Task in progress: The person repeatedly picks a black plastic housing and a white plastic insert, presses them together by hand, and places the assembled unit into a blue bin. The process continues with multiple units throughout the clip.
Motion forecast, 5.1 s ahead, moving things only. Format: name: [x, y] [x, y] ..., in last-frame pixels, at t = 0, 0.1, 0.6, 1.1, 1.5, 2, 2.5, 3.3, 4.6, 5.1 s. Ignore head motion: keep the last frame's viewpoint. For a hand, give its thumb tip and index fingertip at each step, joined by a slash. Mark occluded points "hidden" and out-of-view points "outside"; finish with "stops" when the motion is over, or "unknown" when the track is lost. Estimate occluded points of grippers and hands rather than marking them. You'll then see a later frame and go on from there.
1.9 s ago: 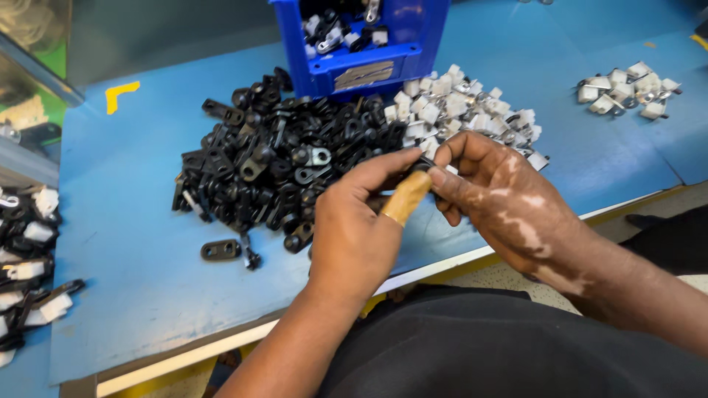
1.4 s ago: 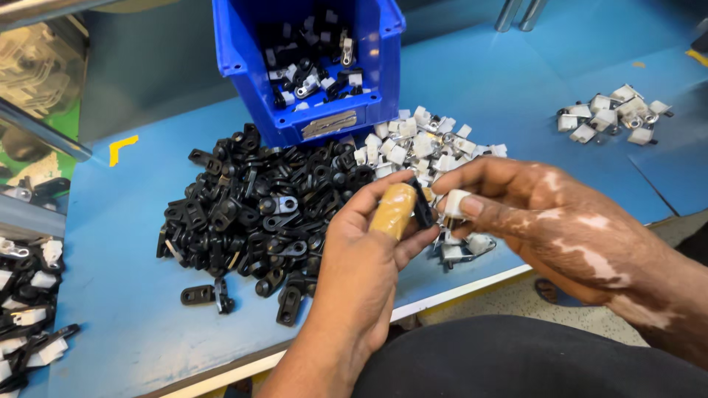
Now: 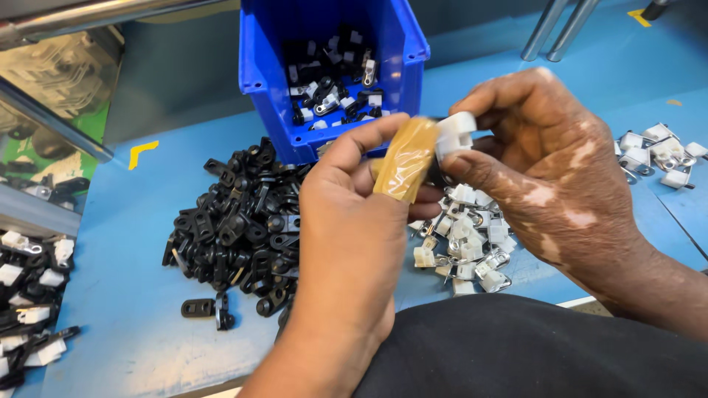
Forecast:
black plastic housing: [437, 168] [440, 189] [394, 157] [357, 188] [369, 164] [381, 175] hidden hidden hidden hidden
white plastic insert: [455, 135] [460, 142] [444, 136] [372, 175] [384, 181] [389, 197] hidden hidden hidden hidden
black plastic housing: hidden hidden hidden hidden hidden hidden hidden [394, 206] [387, 202] [389, 158]
white plastic insert: hidden hidden hidden hidden hidden hidden hidden [406, 184] [398, 160] [414, 133]
left hand: [420, 157]/[414, 129] [419, 187]/[418, 144] [358, 152]/[360, 130] [349, 163]/[342, 123] [345, 174]/[344, 133] [358, 212]/[349, 165] [332, 199]/[333, 186] [370, 215]/[383, 182] [382, 175]/[379, 156] [372, 170]/[356, 128]
right hand: [454, 161]/[464, 111] [452, 180]/[471, 129] [427, 158]/[430, 129] [347, 197]/[362, 159] [363, 222]/[405, 150] [359, 223]/[389, 180] [431, 224]/[426, 200] [399, 199]/[404, 176] [393, 183]/[407, 151] [393, 158]/[418, 118]

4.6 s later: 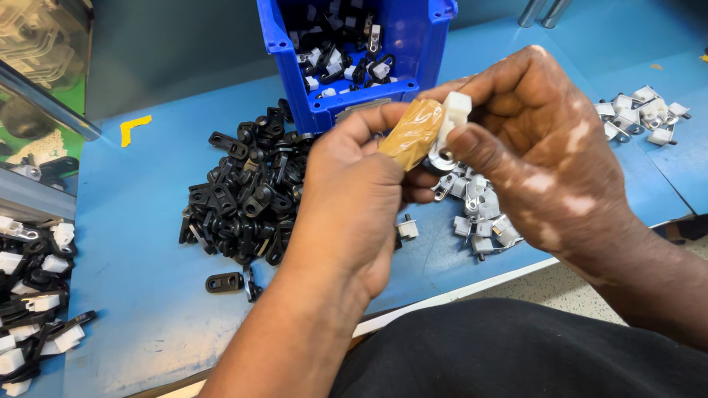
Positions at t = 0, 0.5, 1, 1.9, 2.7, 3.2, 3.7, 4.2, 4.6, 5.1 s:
black plastic housing: [436, 164] [450, 111] [432, 83] [456, 95] hidden hidden hidden hidden hidden hidden
white plastic insert: [455, 115] [492, 78] [493, 89] [476, 117] hidden hidden hidden hidden hidden hidden
black plastic housing: hidden hidden hidden hidden hidden [415, 168] [408, 125] [449, 138] [437, 141] [433, 101]
white plastic insert: hidden hidden hidden hidden hidden [450, 140] [455, 113] [452, 98] [460, 86] [479, 53]
left hand: [428, 134]/[420, 114] [425, 127]/[401, 79] [397, 103]/[387, 34] [405, 135]/[421, 71] [398, 212]/[394, 201] [393, 178]/[410, 145] [388, 155]/[419, 140] [427, 113]/[430, 84] [422, 107]/[409, 61] [410, 76]/[407, 55]
right hand: [452, 141]/[463, 105] [470, 107]/[491, 61] [444, 94]/[471, 67] [449, 163]/[501, 107] [409, 246]/[416, 194] [453, 140]/[427, 134] [467, 136]/[469, 91] [462, 116]/[448, 100] [432, 119]/[465, 54] [453, 78]/[476, 45]

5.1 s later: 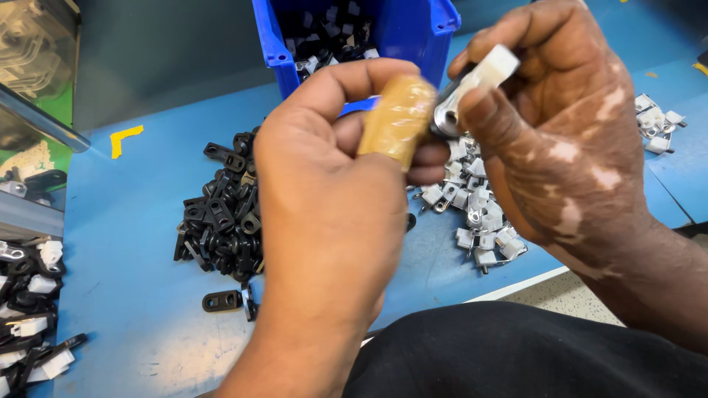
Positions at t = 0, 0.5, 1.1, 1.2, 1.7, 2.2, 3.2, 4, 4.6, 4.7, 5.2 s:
black plastic housing: [445, 115] [460, 77] [445, 148] [448, 119] [473, 108] hidden hidden hidden hidden hidden hidden
white plastic insert: [492, 70] [535, 47] [471, 117] [479, 116] [486, 142] hidden hidden hidden hidden hidden hidden
black plastic housing: hidden hidden hidden hidden hidden hidden hidden [376, 303] [403, 166] [406, 157] [439, 143]
white plastic insert: hidden hidden hidden hidden hidden hidden [436, 213] [465, 245] [453, 160] [455, 164] [454, 117]
left hand: [421, 90]/[418, 68] [423, 99]/[404, 67] [434, 96]/[418, 59] [423, 114]/[416, 78] [436, 158]/[423, 109] [362, 304]/[372, 268] [388, 227]/[383, 207] [377, 289]/[391, 270] [384, 198]/[421, 174] [381, 198]/[416, 176] [441, 170]/[430, 112]
right hand: [468, 94]/[488, 61] [492, 68]/[501, 65] [469, 143]/[489, 93] [469, 150]/[496, 91] [446, 190]/[473, 128] [493, 189]/[495, 159] [449, 226]/[455, 221] [472, 264]/[454, 232] [468, 180]/[474, 139] [466, 184]/[466, 142] [460, 132]/[459, 109]

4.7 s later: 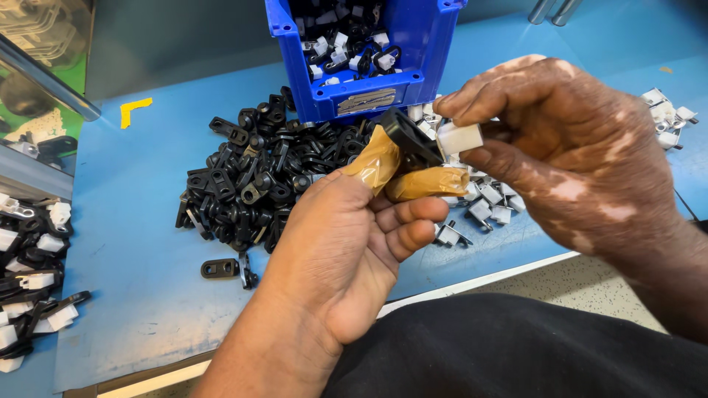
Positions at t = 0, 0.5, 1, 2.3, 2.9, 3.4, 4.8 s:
black plastic housing: [410, 136] [444, 118] [448, 153] [486, 50] [524, 67] [456, 145] hidden
white plastic insert: [459, 138] [461, 92] [479, 90] [558, 50] [522, 108] [478, 151] hidden
left hand: [383, 177]/[420, 156] [445, 145]/[435, 82] [433, 123]/[430, 42] [449, 77]/[437, 31] [485, 85]/[484, 35] [412, 130]/[437, 141] [262, 244]/[243, 223]
right hand: [470, 160]/[472, 114] [467, 107]/[467, 84] [476, 133]/[503, 74] [495, 36]/[506, 26] [485, 158]/[558, 76] [464, 191]/[486, 133] [429, 198]/[434, 169]

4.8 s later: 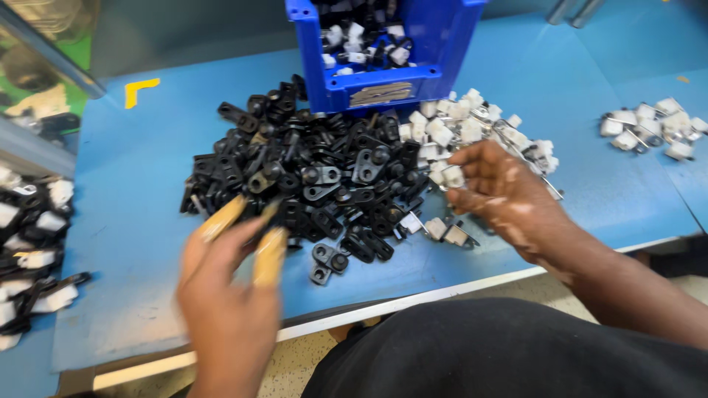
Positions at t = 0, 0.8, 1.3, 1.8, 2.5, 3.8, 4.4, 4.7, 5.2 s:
black plastic housing: hidden hidden [352, 136] [472, 120] [501, 114] hidden [561, 57] [512, 19] [528, 46]
white plastic insert: [452, 176] [472, 149] [497, 134] [518, 98] [517, 72] [573, 34] [645, 26] [562, 35] [519, 95]
left hand: [278, 234]/[259, 211] [369, 169]/[355, 137] [369, 136]/[370, 117] [435, 128]/[463, 131] [468, 99]/[471, 44] [497, 95]/[496, 39] [517, 41]/[503, 0] [485, 35]/outside [475, 81]/[478, 38]
right hand: [444, 197]/[450, 169] [468, 158]/[451, 151] [489, 148]/[481, 127] [526, 125]/[535, 78] [526, 99]/[524, 60] [536, 85]/[582, 18] [588, 19]/[580, 24] [527, 62]/[533, 24] [502, 132]/[551, 58]

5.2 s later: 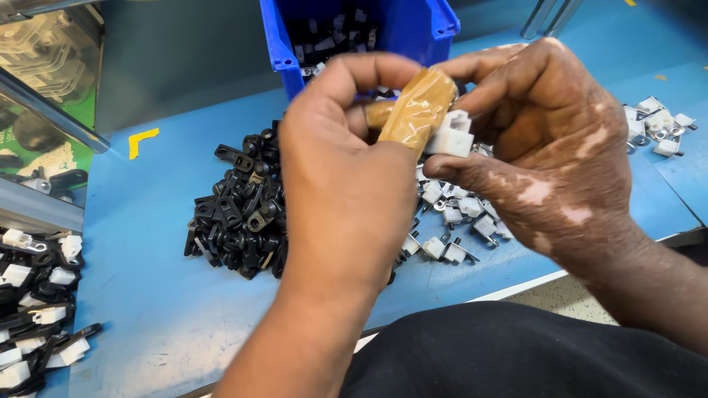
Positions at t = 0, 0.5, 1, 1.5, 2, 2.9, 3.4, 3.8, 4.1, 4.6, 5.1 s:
white plastic insert: [451, 135] [457, 131] [385, 26] hidden hidden hidden hidden hidden hidden hidden hidden
black plastic housing: hidden hidden hidden [310, 208] [397, 178] [407, 103] [438, 161] [444, 181] [450, 134] [443, 128] hidden
white plastic insert: hidden hidden hidden [442, 217] [447, 150] [428, 91] [450, 115] [458, 132] [476, 129] [482, 111] [432, 143]
left hand: [420, 121]/[416, 83] [412, 137]/[401, 90] [378, 219]/[361, 198] [336, 206]/[336, 189] [368, 170]/[394, 173] [407, 132]/[400, 87] [425, 153]/[419, 91] [424, 178]/[419, 118] [431, 185]/[425, 147] [413, 141]/[408, 119] [388, 141]/[364, 98]
right hand: [440, 169]/[475, 101] [440, 168]/[478, 106] [441, 128]/[451, 88] [440, 232]/[442, 218] [442, 148]/[430, 142] [428, 115]/[425, 86] [456, 141]/[456, 97] [454, 175]/[457, 124] [476, 157]/[494, 117] [461, 138]/[478, 105] [413, 170]/[415, 131]

